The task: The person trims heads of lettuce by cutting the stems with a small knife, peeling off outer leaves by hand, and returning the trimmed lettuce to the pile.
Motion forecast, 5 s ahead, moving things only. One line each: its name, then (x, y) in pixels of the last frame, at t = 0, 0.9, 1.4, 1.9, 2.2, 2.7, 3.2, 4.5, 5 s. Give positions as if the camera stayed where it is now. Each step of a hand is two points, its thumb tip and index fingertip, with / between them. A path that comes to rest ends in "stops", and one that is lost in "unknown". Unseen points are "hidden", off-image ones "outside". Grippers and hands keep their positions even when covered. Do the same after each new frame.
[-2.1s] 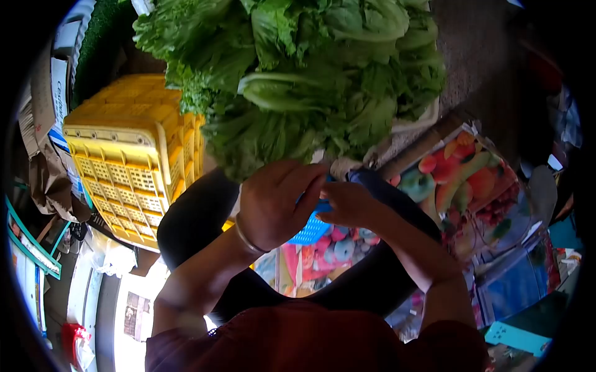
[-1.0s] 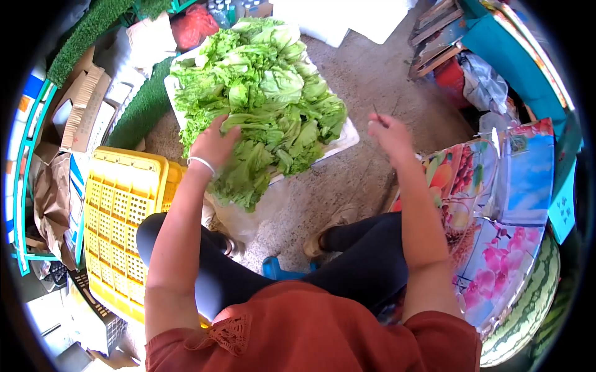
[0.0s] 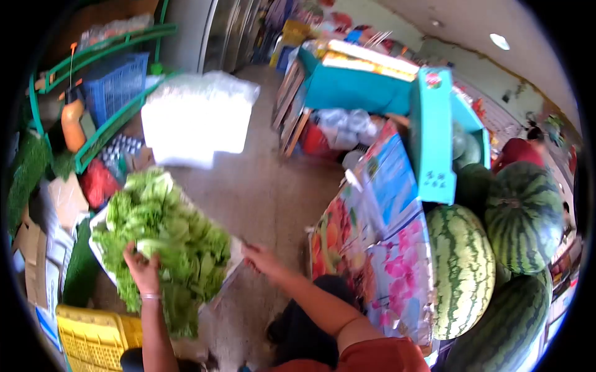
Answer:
small knife with green handle: (246, 245) (251, 264) (239, 284) (248, 273) (253, 267) (245, 259) (235, 251) (221, 274) (220, 289)
long head of green lettuce: (164, 253) (197, 261) (204, 250) (204, 246) (191, 243) (211, 237) (213, 236) (203, 295) (207, 295)
left hand: (155, 255)/(136, 241) (176, 245)/(193, 246) (194, 247)/(196, 240) (193, 247)/(193, 242) (179, 247)/(184, 235) (188, 241)/(193, 233) (199, 242)/(211, 237) (209, 298)/(208, 276) (218, 301)/(216, 285)
right hand: (244, 249)/(242, 253) (242, 250)/(236, 244) (232, 266)/(225, 257) (259, 240)/(256, 241) (247, 248)/(245, 246) (259, 246)/(256, 243) (238, 260)/(240, 239) (223, 282)/(217, 272) (218, 294)/(212, 278)

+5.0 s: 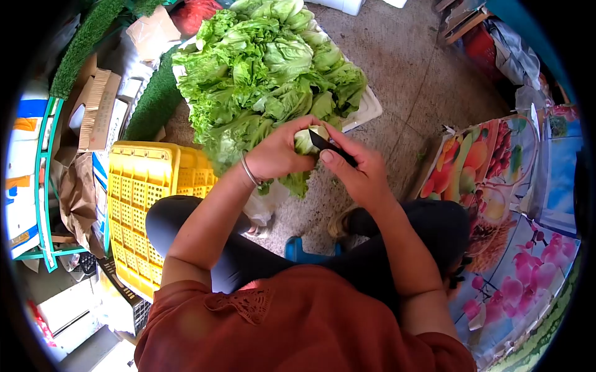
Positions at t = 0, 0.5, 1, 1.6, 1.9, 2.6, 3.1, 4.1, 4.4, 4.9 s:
small knife with green handle: (332, 149) (335, 143) (382, 146) (392, 120) (349, 128) (403, 119) (345, 152) (387, 100) (375, 110) (353, 128)
long head of green lettuce: (305, 149) (306, 148) (294, 147) (252, 126) (274, 116) (296, 95) (311, 100) (281, 117) (302, 133) (292, 132)
pale green head of lettuce: hidden hidden hidden hidden hidden (344, 83) (344, 83) (350, 91) (342, 127) (327, 123)
left hand: (318, 165)/(327, 140) (314, 163)/(323, 141) (283, 132)/(312, 109) (244, 99)/(284, 92) (267, 94)/(297, 89) (256, 78)/(282, 73) (282, 81)/(301, 80) (301, 125)/(306, 72) (324, 144)/(323, 103) (317, 140)/(319, 103)
right hand: (326, 156)/(326, 127) (330, 150)/(326, 127) (383, 118)/(383, 110) (378, 117)/(374, 118) (332, 125)/(333, 124) (385, 114)/(392, 114) (327, 147)/(333, 142) (353, 98)/(377, 78) (355, 135)/(358, 115) (344, 132)/(351, 108)

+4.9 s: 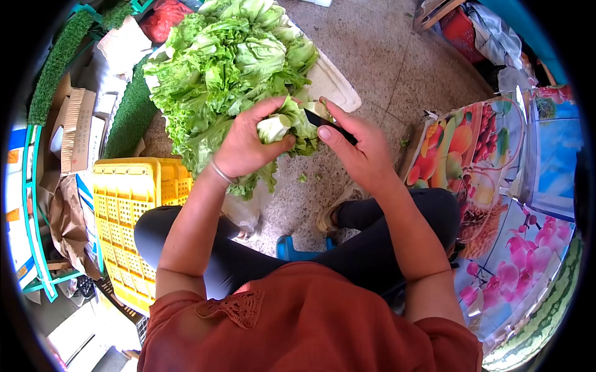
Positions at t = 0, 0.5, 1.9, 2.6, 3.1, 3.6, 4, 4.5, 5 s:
small knife with green handle: (332, 127) (335, 121) (357, 136) (425, 88) (379, 85) (375, 78) (373, 73) (365, 91) (356, 109)
long head of green lettuce: (268, 137) (268, 138) (278, 123) (276, 85) (331, 101) (331, 97) (331, 83) (323, 80) (323, 80)
pale green head of lettuce: (304, 124) (305, 125) (301, 99) (297, 72) (306, 57) (306, 57) (306, 57) (306, 57) hidden
round leafy head of lettuce: hidden hidden hidden hidden hidden hidden (295, 110) (293, 108) (318, 128)
small head of lettuce: hidden hidden hidden hidden hidden hidden (293, 130) (284, 142) (325, 188)
left hand: (295, 143)/(294, 104) (289, 145)/(284, 109) (260, 82)/(295, 78) (290, 48)/(274, 40) (363, 104)/(341, 65) (308, 128)/(292, 102) (283, 142)/(280, 105) (281, 150)/(277, 111) (295, 143)/(302, 119)
right hand: (322, 133)/(327, 106) (329, 121)/(324, 108) (324, 131)/(345, 103) (404, 86)/(411, 76) (371, 84)/(367, 86) (342, 92)/(363, 90) (344, 73)/(361, 71) (321, 83)/(318, 82) (342, 108)/(341, 111)

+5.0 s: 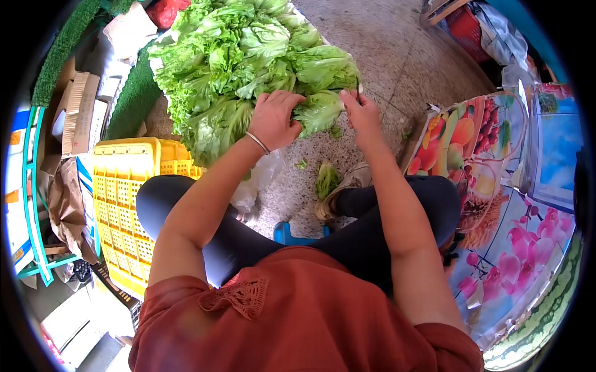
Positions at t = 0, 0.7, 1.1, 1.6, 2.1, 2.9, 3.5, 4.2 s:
small knife with green handle: (358, 93) (336, 92) (343, 84) (353, 81) (382, 83) (369, 77) (319, 78) (381, 113)
round leafy head of lettuce: (319, 110) (318, 91) (314, 88) (301, 108) (293, 110) (295, 123) (200, 63) (216, 55)
loose-leaved head of lettuce: hidden hidden hidden hidden hidden hidden (278, 92) (348, 106)
torn outer lettuce leaf: hidden hidden hidden hidden hidden (348, 90) (388, 133) (388, 133)
left hand: (295, 124)/(303, 100) (324, 109)/(316, 74) (317, 107)/(319, 67) (289, 77)/(309, 81) (290, 87)/(323, 100) (293, 99)/(312, 102) (168, 53)/(204, 33) (299, 101)/(298, 77)
right hand: (343, 92)/(343, 95) (335, 92)/(338, 82) (349, 83)/(342, 77) (335, 87)/(331, 79) (380, 98)/(386, 92) (352, 82)/(342, 78) (301, 78)/(316, 87) (356, 115)/(363, 111)

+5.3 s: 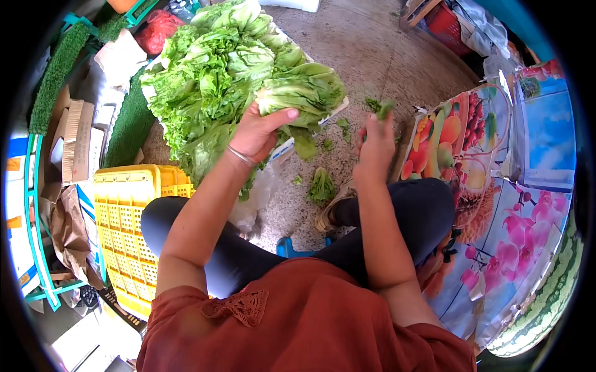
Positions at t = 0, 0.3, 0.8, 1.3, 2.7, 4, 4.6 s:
small knife with green handle: (364, 138) (314, 132) (327, 129) (338, 126) (348, 130) (340, 139) (317, 121)
loose-leaved head of lettuce: (300, 93) (298, 113) (301, 121) (300, 147) (303, 151) (281, 153) (290, 128)
left hand: (297, 112)/(292, 88) (309, 134)/(293, 106) (310, 142)/(297, 110) (309, 136)/(314, 126) (293, 145)/(299, 132) (281, 165)/(299, 129) (292, 146)/(297, 102)
right hand: (373, 114)/(383, 110) (306, 139)/(325, 108) (349, 123)/(348, 115) (328, 132)/(330, 126) (335, 138)/(341, 131) (331, 152)/(320, 139) (315, 126)/(319, 106)

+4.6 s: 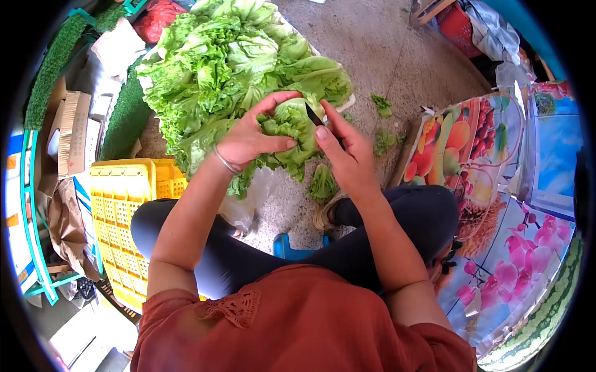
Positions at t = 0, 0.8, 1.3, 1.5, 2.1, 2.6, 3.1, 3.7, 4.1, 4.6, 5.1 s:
small knife with green handle: (321, 124) (327, 132) (376, 142) (331, 132) (311, 92) hidden hidden (378, 91) (302, 95) hidden hidden
small head of lettuce: (322, 183) (322, 183) (322, 183) (322, 183) (322, 183) (316, 182) (340, 162) (343, 78) (283, 77) hidden hidden
loose-leaved head of lettuce: (292, 130) (306, 168) (304, 178) (288, 152) (266, 106) (267, 106) (267, 106) hidden hidden hidden hidden
left hand: (293, 150)/(301, 101) (296, 180)/(313, 143) (303, 188)/(310, 155) (295, 168)/(292, 135) (231, 155)/(215, 115) (219, 162)/(211, 121) (278, 370)/(319, 327) outside (316, 318)/(333, 282) (275, 109)/(264, 93) (275, 102)/(262, 90)
right hand: (319, 130)/(324, 106) (323, 135)/(319, 147) (387, 115)/(371, 122) (316, 133)/(317, 139) (296, 92)/(299, 99) (321, 172)/(329, 174) (346, 154)/(352, 158) (359, 60)/(365, 62) (282, 75)/(289, 81) (313, 30)/(325, 35) (294, 40)/(308, 46)

